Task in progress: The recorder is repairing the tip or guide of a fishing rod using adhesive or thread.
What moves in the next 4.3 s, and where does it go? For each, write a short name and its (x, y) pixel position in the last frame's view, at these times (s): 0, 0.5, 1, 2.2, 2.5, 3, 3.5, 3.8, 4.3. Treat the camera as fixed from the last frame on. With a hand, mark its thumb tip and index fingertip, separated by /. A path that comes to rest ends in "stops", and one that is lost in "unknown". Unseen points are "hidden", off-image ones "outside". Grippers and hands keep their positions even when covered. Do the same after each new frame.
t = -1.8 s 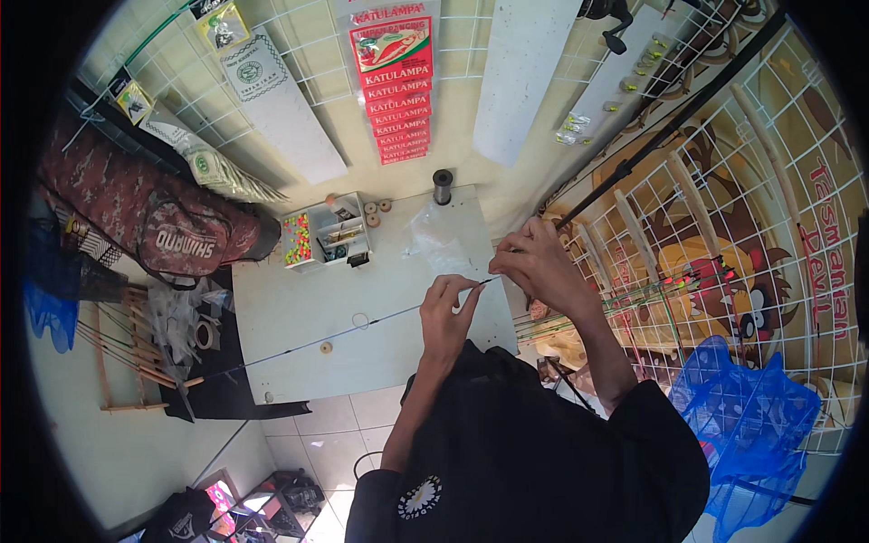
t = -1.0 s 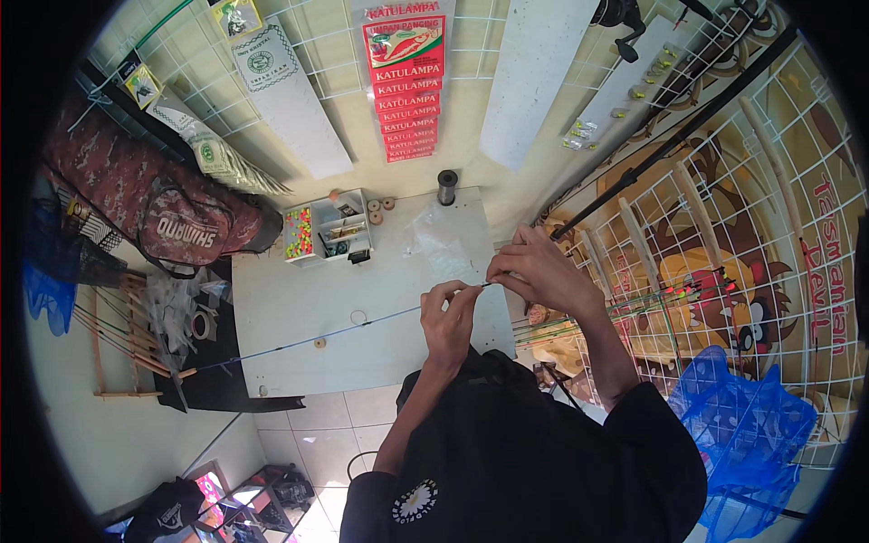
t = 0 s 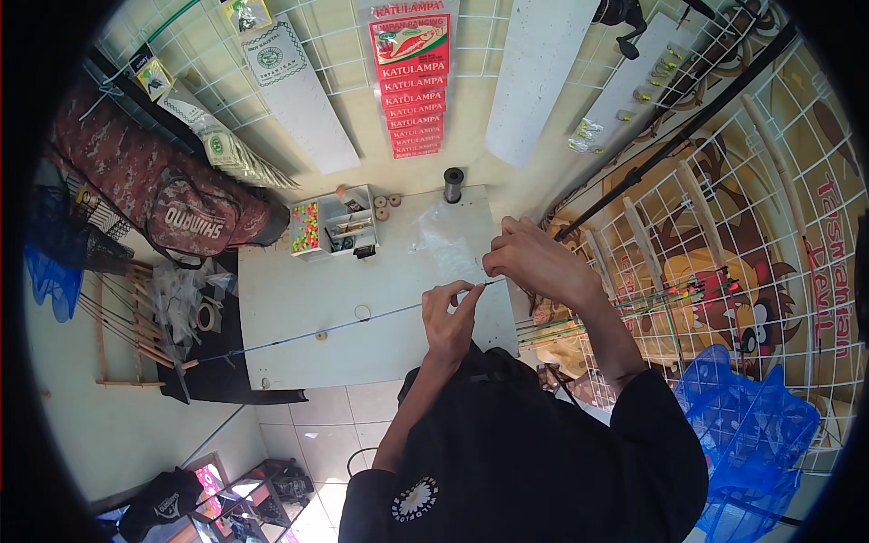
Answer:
left hand: (472, 302)/(480, 285) (472, 303)/(481, 286) (475, 301)/(480, 288) (477, 299)/(478, 293) (477, 299)/(478, 292) (478, 297)/(477, 291) (486, 295)/(475, 276) (482, 288)/(476, 277) (490, 291)/(485, 286)
right hand: (501, 273)/(499, 271) (503, 276)/(498, 276) (496, 280)/(496, 278) (500, 283)/(500, 282) (494, 276)/(488, 268) (498, 275)/(479, 249) (488, 292)/(473, 227) (487, 303)/(469, 219) (482, 306)/(463, 224)

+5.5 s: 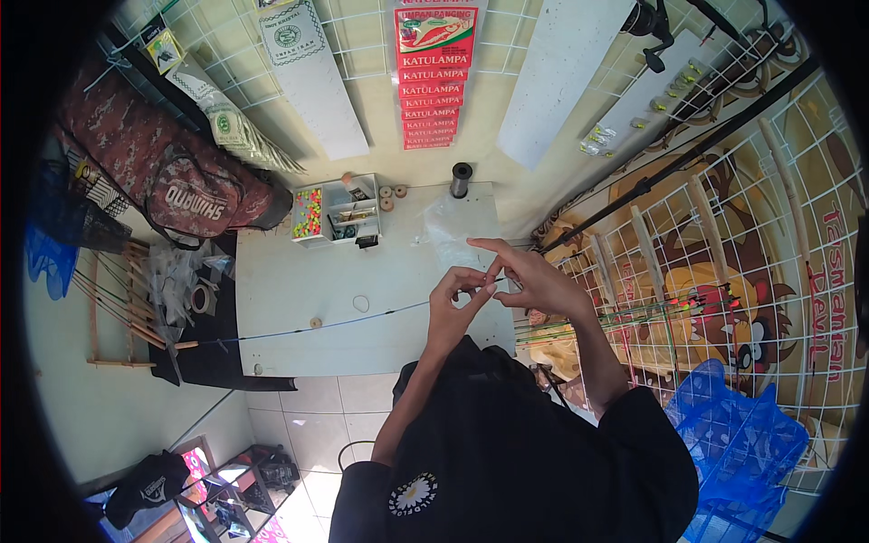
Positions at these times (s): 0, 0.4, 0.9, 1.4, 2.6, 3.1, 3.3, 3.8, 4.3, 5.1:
left hand: (492, 289)/(481, 280) (491, 287)/(483, 283) (488, 284)/(484, 281) (477, 282)/(472, 281) (487, 293)/(487, 280) (484, 295)/(485, 286) (482, 296)/(488, 287) (480, 298)/(485, 287) stops
right hand: (501, 301)/(472, 239) (503, 299)/(473, 243) (500, 301)/(473, 243) (491, 290)/(491, 279) (507, 283)/(508, 278) stops

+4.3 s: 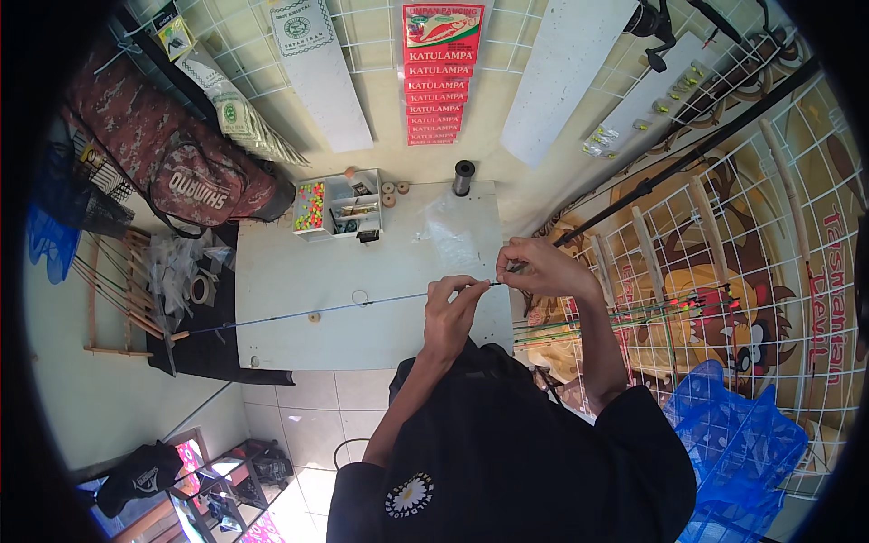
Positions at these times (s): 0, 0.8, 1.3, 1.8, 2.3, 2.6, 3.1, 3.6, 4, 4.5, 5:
left hand: (479, 294)/(486, 283) (476, 298)/(487, 284) (475, 300)/(488, 287) (475, 306)/(486, 286) (475, 301)/(486, 287) (477, 296)/(481, 282) (481, 284)/(480, 265) (484, 282)/(486, 263) (482, 278)/(484, 259) (477, 268)/(471, 250) (478, 262)/(470, 255)

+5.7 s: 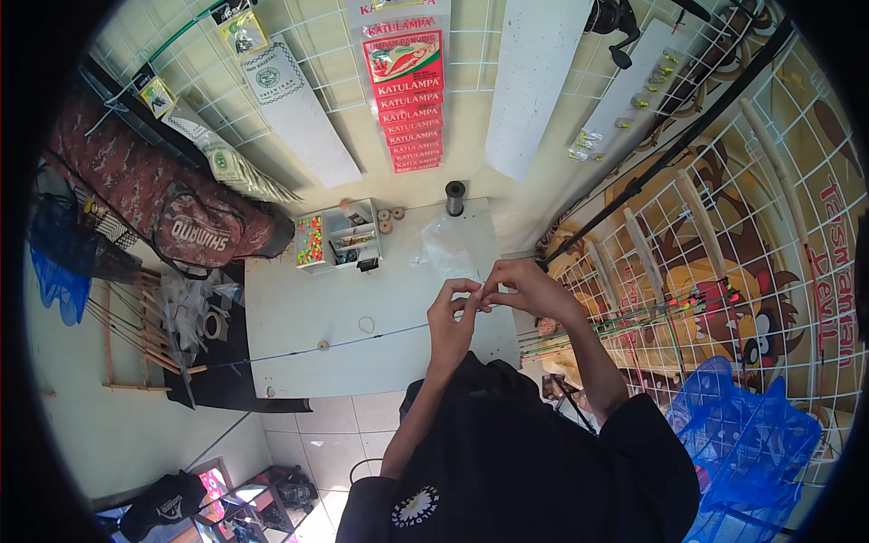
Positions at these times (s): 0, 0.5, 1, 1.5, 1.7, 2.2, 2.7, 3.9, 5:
left hand: (479, 293)/(476, 288) (478, 294)/(473, 285) (483, 308)/(476, 292) (485, 315)/(474, 292) (483, 315)/(471, 296) (485, 314)/(484, 305) (481, 309)/(477, 295) (479, 294)/(474, 285) (473, 288)/(479, 277)
right hand: (488, 303)/(487, 293) (491, 310)/(488, 301) (489, 313)/(488, 305) (494, 316)/(494, 307) (491, 317)/(493, 307) (493, 314)/(495, 303) (489, 312)/(492, 299) (490, 295)/(492, 286) (498, 278)/(476, 272)

